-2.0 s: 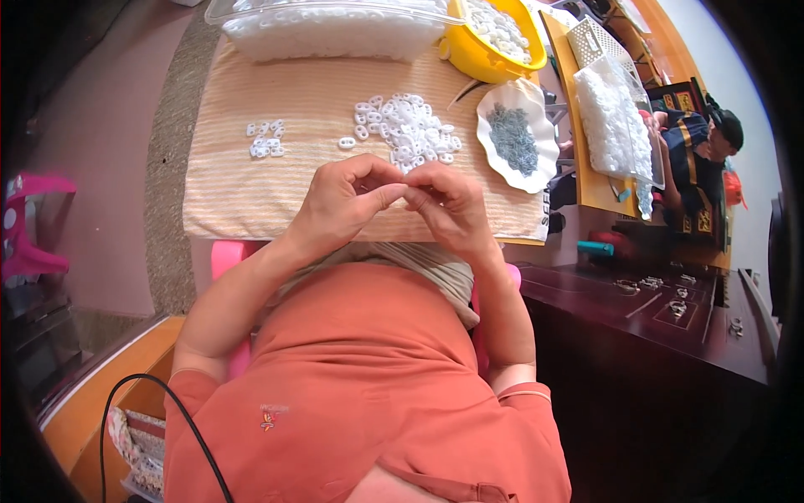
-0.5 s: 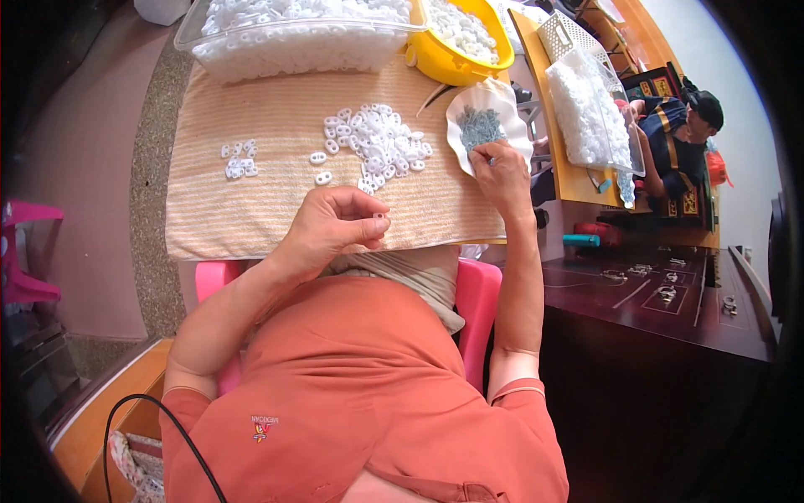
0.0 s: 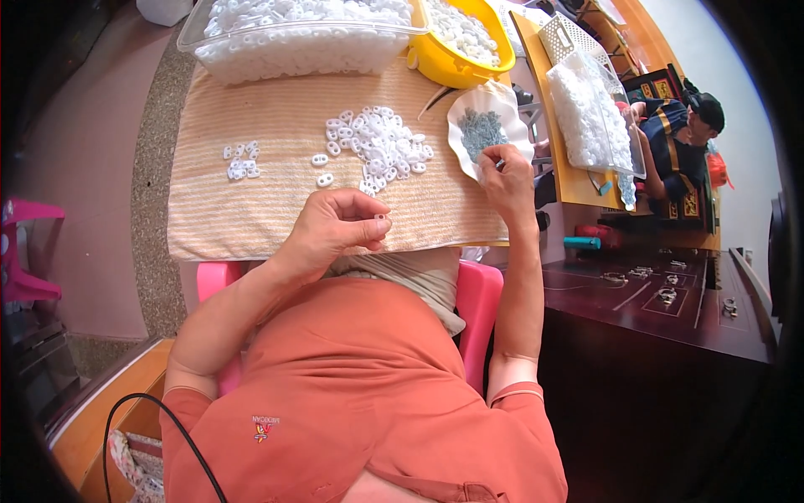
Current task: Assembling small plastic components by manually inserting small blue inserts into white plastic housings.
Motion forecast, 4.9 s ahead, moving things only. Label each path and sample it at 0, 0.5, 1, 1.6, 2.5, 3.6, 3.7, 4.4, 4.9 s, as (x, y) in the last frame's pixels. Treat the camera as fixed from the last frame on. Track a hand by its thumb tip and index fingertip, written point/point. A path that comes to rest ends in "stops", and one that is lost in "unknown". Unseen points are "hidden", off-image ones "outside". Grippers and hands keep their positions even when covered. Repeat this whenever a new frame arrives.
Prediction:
tiny blue insert: (495, 163) (441, 181) (418, 191) (391, 205) (392, 207) stops
right hand: (485, 158)/(487, 156) (442, 185)/(443, 184) (397, 218)/(399, 212) stops

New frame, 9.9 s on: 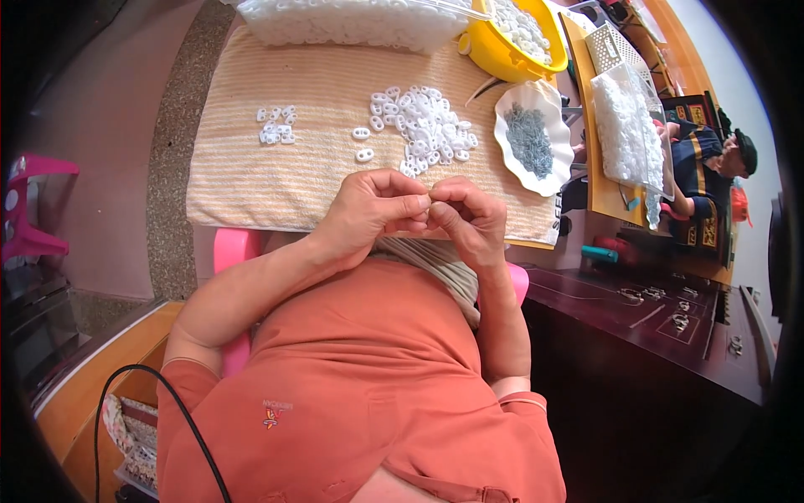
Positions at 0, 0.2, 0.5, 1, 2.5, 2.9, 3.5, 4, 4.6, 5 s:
white oval two-hole plastic cover: (461, 155) (461, 155) (461, 155) (461, 155) hidden hidden (464, 181) (448, 192) (438, 199) (438, 201)
right hand: (435, 206)/(433, 197) (435, 205)/(434, 197) (434, 203)/(433, 198) (433, 202)/(429, 199) (463, 158)/(469, 155) (470, 168)/(469, 159) (464, 192)/(464, 170) (451, 202)/(447, 179) (441, 211)/(438, 186) (440, 212)/(436, 186)

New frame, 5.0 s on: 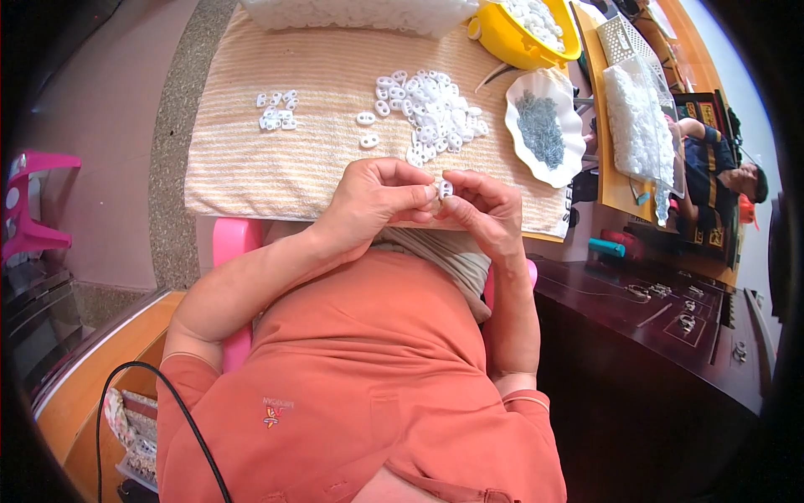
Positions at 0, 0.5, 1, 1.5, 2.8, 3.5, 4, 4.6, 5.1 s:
small white plastic housing: (436, 187) (437, 190) (437, 191) (439, 194) (444, 200) (553, 61) hidden hidden hidden
white oval two-hole plastic cover: (446, 190) (443, 191) (444, 190) (445, 194) (445, 198) (553, 60) hidden hidden hidden
left hand: (428, 189)/(431, 185) (429, 189)/(431, 185) (428, 190)/(438, 184) (432, 191)/(434, 185) (438, 195)/(436, 195) (407, 160)/(402, 146) (356, 124)/(355, 105) (269, 100)/(264, 93) (290, 96)/(283, 95)
right hand: (448, 201)/(444, 174) (447, 203)/(443, 177) (446, 202)/(443, 175) (450, 206)/(444, 178) (445, 213)/(442, 185) (554, 66)/(558, 61) (471, 142)/(473, 128) (518, 183)/(519, 173) (537, 178)/(537, 167)

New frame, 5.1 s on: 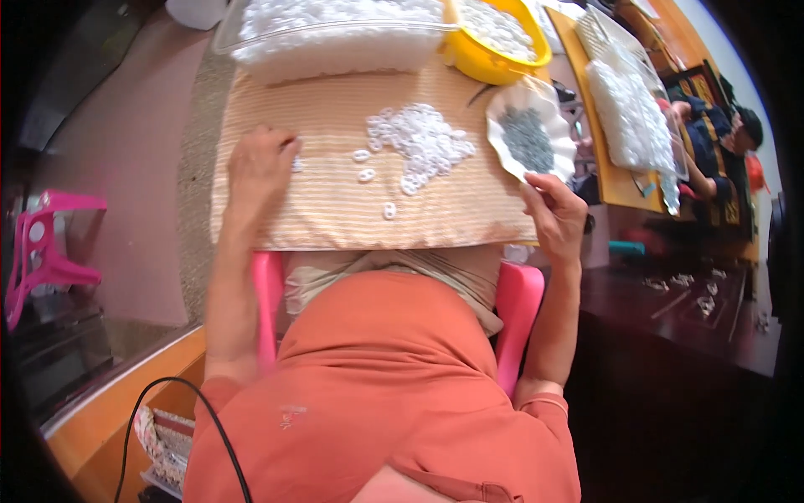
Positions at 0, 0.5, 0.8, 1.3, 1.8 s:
small white plastic housing: hidden hidden hidden (300, 129) (346, 152)
left hand: (294, 143)/(290, 141) (292, 135)/(287, 135) (286, 135)/(281, 133) (294, 123)/(297, 126) (338, 143)/(342, 138)
right hand: (526, 188)/(525, 177) (539, 180)/(541, 170) (536, 174)/(535, 167) (526, 159)/(525, 155) (534, 157)/(537, 158)

